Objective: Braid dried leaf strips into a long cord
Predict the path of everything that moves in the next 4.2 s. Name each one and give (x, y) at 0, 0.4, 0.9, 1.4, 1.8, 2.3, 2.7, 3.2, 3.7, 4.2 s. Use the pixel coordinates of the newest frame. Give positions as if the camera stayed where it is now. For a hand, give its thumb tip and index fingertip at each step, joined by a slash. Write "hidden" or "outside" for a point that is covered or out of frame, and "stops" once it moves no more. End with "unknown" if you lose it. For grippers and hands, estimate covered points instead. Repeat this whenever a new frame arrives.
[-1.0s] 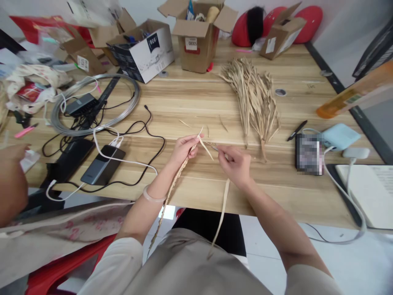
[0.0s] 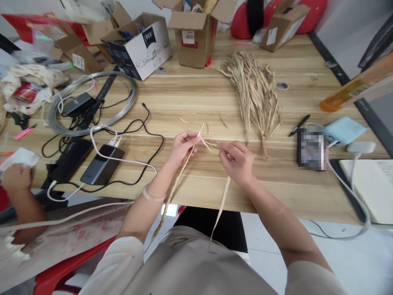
long single dried leaf strip: (225, 190) (226, 190) (226, 191) (225, 195) (225, 196) (222, 195) (222, 195) (219, 195) (217, 190) (214, 189)
right hand: (225, 149)/(216, 148) (225, 148)/(217, 145) (225, 148)/(217, 145) (218, 151)/(213, 149) (218, 152)/(213, 151) (218, 153)/(215, 153) (216, 153)/(214, 153) (218, 151)/(217, 152) (215, 153)/(214, 153) (212, 153)/(210, 150)

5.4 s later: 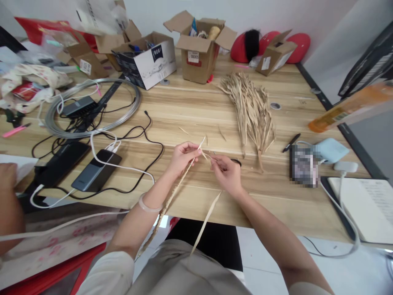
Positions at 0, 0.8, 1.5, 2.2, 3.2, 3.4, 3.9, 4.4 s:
long single dried leaf strip: (214, 202) (215, 212) (213, 203) (213, 201) (213, 202) (213, 203) (220, 207) hidden
left hand: (204, 151)/(199, 149) (206, 153)/(200, 151) (206, 155)/(204, 149) (209, 157)/(204, 152) (209, 158)/(206, 153) (209, 158)/(207, 153) (203, 152)/(202, 150) (198, 146)/(198, 146)
right hand: (213, 162)/(210, 158) (213, 162)/(213, 166) (216, 160)/(213, 161) (218, 162)/(213, 161) (218, 163)/(213, 161) (218, 162)/(214, 160) (238, 144)/(236, 144) unknown

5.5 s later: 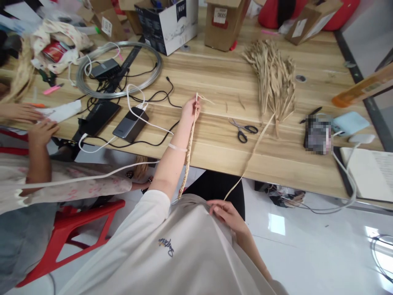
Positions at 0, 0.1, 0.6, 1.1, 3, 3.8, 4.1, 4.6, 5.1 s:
braided dried-leaf cord: (189, 149) (189, 149) (188, 155) (190, 151) (197, 158) (197, 156) (199, 153) (201, 146) (203, 148)
long single dried leaf strip: (252, 155) (252, 155) (263, 137) (231, 142) (221, 158) (252, 160) (253, 157) (250, 158) (245, 157)
left hand: (198, 100)/(199, 93) (198, 100)/(199, 93) (217, 107)/(217, 103) (233, 115)/(231, 118) (245, 133)/(238, 127) (222, 117)/(227, 115) (225, 108)/(227, 113) (226, 103)/(224, 109) (229, 111)/(229, 110)
right hand: (217, 204)/(208, 204) (217, 203)/(208, 211) (236, 146)/(224, 161) (192, 171)/(203, 182) (280, 118)/(271, 120) (245, 107)/(235, 113) (242, 111)/(235, 114) (241, 116)/(235, 115) (245, 116)/(240, 114)

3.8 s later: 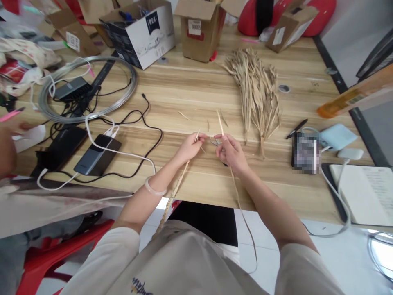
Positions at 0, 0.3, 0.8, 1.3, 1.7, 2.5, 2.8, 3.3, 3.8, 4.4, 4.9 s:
braided dried-leaf cord: (176, 188) (177, 187) (177, 181) (179, 184) (181, 186) (184, 184) (185, 183) (186, 182) (183, 182) stops
long single dried leaf strip: (236, 190) (237, 188) (234, 188) (228, 189) (228, 189) (227, 191) (227, 193) (227, 192) (230, 194) (231, 195) (232, 200)
left hand: (202, 142)/(207, 138) (203, 133)/(206, 138) (203, 129)/(202, 135) (206, 138)/(208, 135) (213, 142)/(214, 137) (211, 142)/(205, 141) (214, 143)/(210, 143) (217, 145)/(212, 143) (214, 141)/(211, 141) (216, 146)/(212, 144) (215, 147)/(212, 144)
right hand: (222, 135)/(215, 138) (219, 140)/(214, 140) (220, 143)/(214, 141) (224, 144)/(218, 142) (222, 144)/(217, 143) (217, 148)/(211, 147) (216, 149)/(212, 148) (218, 149)/(216, 150) (226, 141)/(221, 138) (223, 142)/(217, 142) (218, 146)/(213, 146)

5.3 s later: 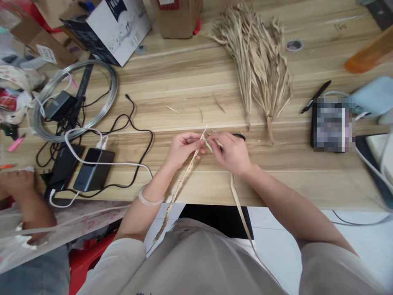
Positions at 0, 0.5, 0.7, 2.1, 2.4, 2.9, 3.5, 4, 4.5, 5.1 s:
long single dried leaf strip: (238, 202) (237, 200) (237, 200) (235, 198) (240, 191) (254, 197) (244, 196) (244, 196) (244, 196) (255, 204)
left hand: (207, 142)/(204, 139) (208, 144)/(205, 141) (207, 143)/(205, 141) (207, 142)/(204, 140) (205, 140)/(203, 138) (205, 140)/(203, 140) (202, 138)/(204, 130) (203, 135)/(206, 131) (204, 135)/(205, 135) (205, 136)/(206, 138)

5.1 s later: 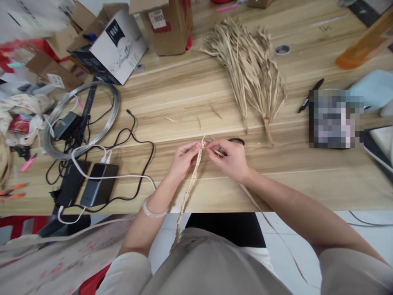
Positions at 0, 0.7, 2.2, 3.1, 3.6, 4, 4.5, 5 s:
long single dried leaf strip: (260, 210) (274, 218) (248, 202) (244, 200) (247, 201) (248, 202) (246, 200) (243, 198)

